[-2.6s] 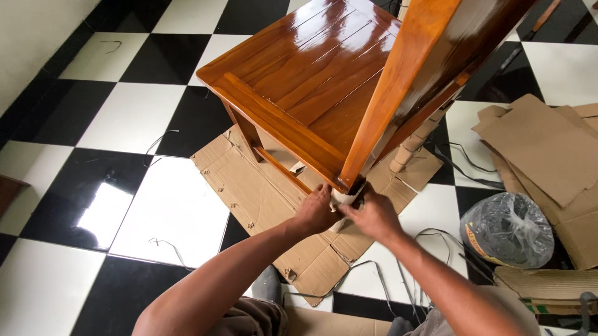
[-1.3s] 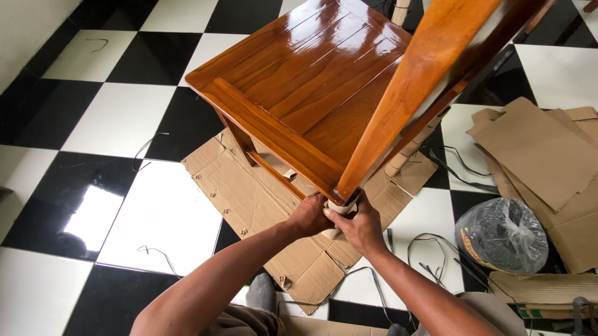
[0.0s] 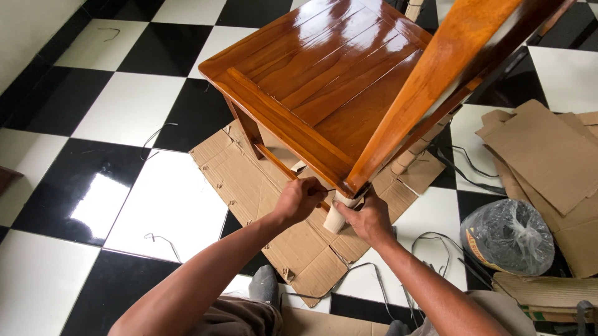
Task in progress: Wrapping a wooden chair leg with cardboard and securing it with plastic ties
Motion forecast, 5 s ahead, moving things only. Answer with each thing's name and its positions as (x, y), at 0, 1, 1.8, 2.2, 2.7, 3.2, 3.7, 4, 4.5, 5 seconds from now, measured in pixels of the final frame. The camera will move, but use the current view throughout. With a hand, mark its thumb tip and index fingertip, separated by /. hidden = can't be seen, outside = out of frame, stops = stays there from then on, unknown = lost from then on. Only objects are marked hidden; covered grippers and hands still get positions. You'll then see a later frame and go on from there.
black plastic tie: (331, 190) (342, 199) (341, 202) (338, 208) (343, 209) (340, 209) (344, 208) (344, 213) (341, 217) (343, 212)
left hand: (326, 197)/(328, 197) (347, 213)/(348, 211) (338, 208)/(339, 208) (342, 217)/(341, 216) (345, 217)/(345, 218) (337, 217)/(336, 217) (344, 215)/(347, 213) (342, 217)/(343, 221) (341, 221)/(341, 224) (342, 222)/(344, 221)
right hand: (335, 203)/(351, 195) (344, 204)/(358, 192) (342, 205)/(358, 186) (344, 205)/(366, 189) (348, 209)/(365, 204) (344, 209)/(348, 210) (348, 212)/(348, 213) (344, 233)/(346, 226) (329, 248)/(330, 246) (352, 214)/(349, 213)

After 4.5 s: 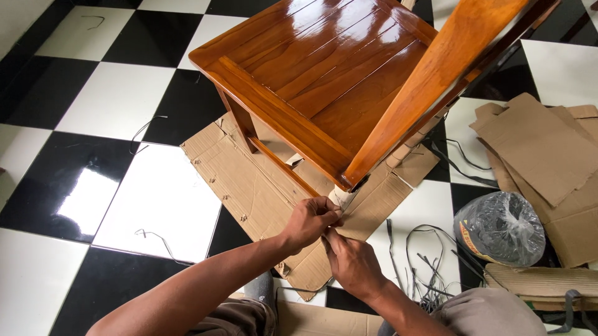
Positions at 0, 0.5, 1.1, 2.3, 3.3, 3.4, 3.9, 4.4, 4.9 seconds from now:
left hand: (339, 215)/(339, 218) (340, 216)/(341, 215) (336, 227)/(339, 220) (344, 215)/(342, 222) (338, 213)/(341, 212) (339, 211)/(339, 208) (339, 209)/(339, 206) (337, 210)/(340, 207) (331, 218)/(336, 196)
right hand: (327, 242)/(328, 240) (349, 208)/(347, 207) (341, 206)/(339, 212) (355, 236)/(362, 237) (349, 215)/(345, 215) (348, 213)/(347, 213) (353, 211)/(351, 212) (347, 212)/(344, 211) (342, 214)/(341, 216)

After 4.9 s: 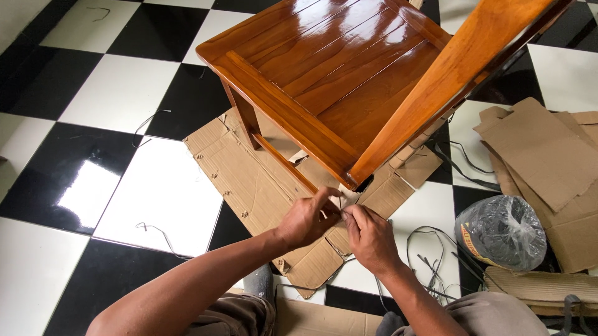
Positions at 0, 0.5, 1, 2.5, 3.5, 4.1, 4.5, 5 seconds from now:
left hand: (333, 218)/(338, 196) (330, 208)/(332, 207) (321, 196)/(323, 198) (325, 203)/(333, 207) (342, 218)/(346, 217) (349, 226)/(352, 224) (344, 221)/(345, 223) (333, 212)/(335, 208)
right hand: (344, 215)/(343, 216) (350, 213)/(352, 210) (351, 207)/(354, 205) (355, 206)/(356, 204) (355, 221)/(350, 222) (358, 211)/(350, 205) (349, 209)/(346, 210) (352, 210)/(350, 209)

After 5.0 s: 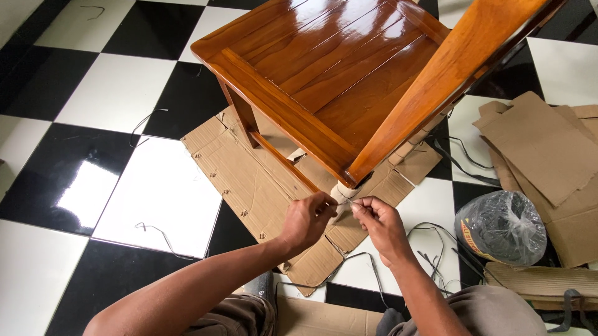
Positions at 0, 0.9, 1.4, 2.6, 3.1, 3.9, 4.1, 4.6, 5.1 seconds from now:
left hand: (333, 211)/(335, 206) (338, 207)/(344, 202) (344, 205)/(343, 202) (336, 204)/(337, 198) (337, 206)/(339, 203) (334, 198)/(333, 193) stops
right hand: (352, 208)/(350, 207) (350, 207)/(350, 205) (353, 207)/(355, 207) (350, 212)/(347, 206) (347, 211)/(345, 208) (364, 207)/(364, 206) (365, 208)/(364, 207) (362, 209)/(365, 210) (365, 211)/(370, 214)

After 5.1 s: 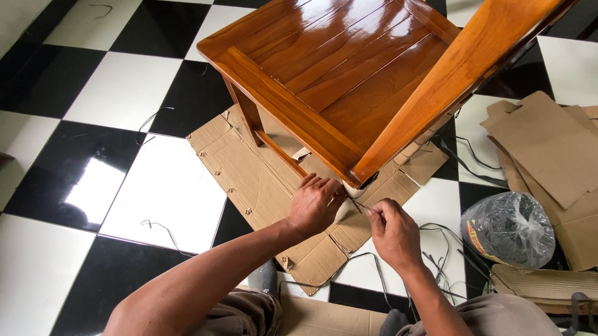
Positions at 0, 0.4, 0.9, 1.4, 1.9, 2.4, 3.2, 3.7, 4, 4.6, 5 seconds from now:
black plastic tie: hidden hidden hidden hidden hidden (416, 286) (425, 264) (405, 247) (379, 225) (369, 186) (348, 180)
left hand: (343, 200)/(337, 196) (341, 199)/(336, 194) (342, 240)/(338, 236) (376, 246)/(379, 238) (385, 276)/(386, 268) (374, 283)/(374, 277) (420, 261)/(416, 267) (401, 238)/(401, 244) (363, 220)/(362, 223) (353, 209)/(350, 185) (344, 175)/(345, 173)
right hand: (369, 213)/(374, 216) (369, 220)/(375, 223) (397, 232)/(395, 236) (426, 266)/(421, 267) (428, 281)/(427, 283) (413, 307)/(412, 297) (435, 273)/(434, 264) (418, 262)/(414, 263) (407, 239)/(406, 242) (378, 189)/(375, 192) (372, 185)/(368, 184)

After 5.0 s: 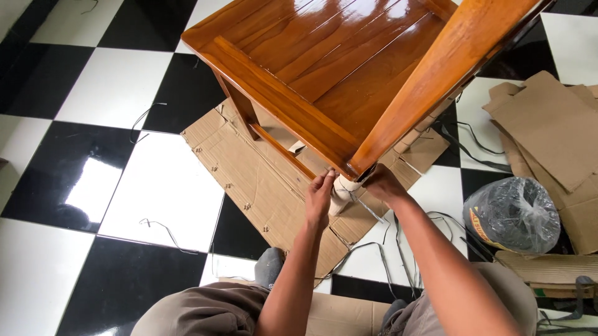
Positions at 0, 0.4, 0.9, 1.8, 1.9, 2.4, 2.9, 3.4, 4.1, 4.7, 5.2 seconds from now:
black plastic tie: (336, 176) (306, 192) (317, 210) (321, 217) (321, 216) (326, 216) (331, 213) (333, 209) stops
left hand: (331, 172)/(333, 169) (312, 188)/(314, 194) (330, 205)/(328, 209) (336, 212)/(334, 212) (336, 212)/(333, 211) (343, 216)/(339, 215) (339, 220)/(334, 211) (333, 214)/(331, 213) (334, 206)/(334, 205) (337, 210)/(335, 206) (334, 213)/(331, 208)
right hand: (361, 181)/(357, 180) (363, 184)/(362, 188) (357, 204)/(358, 205) (333, 233)/(329, 234) (331, 233)/(327, 233) (340, 213)/(339, 214) (339, 211)/(338, 211) (341, 214)/(334, 211) (339, 212)/(338, 214) (341, 213)/(338, 210) (341, 218)/(340, 213)

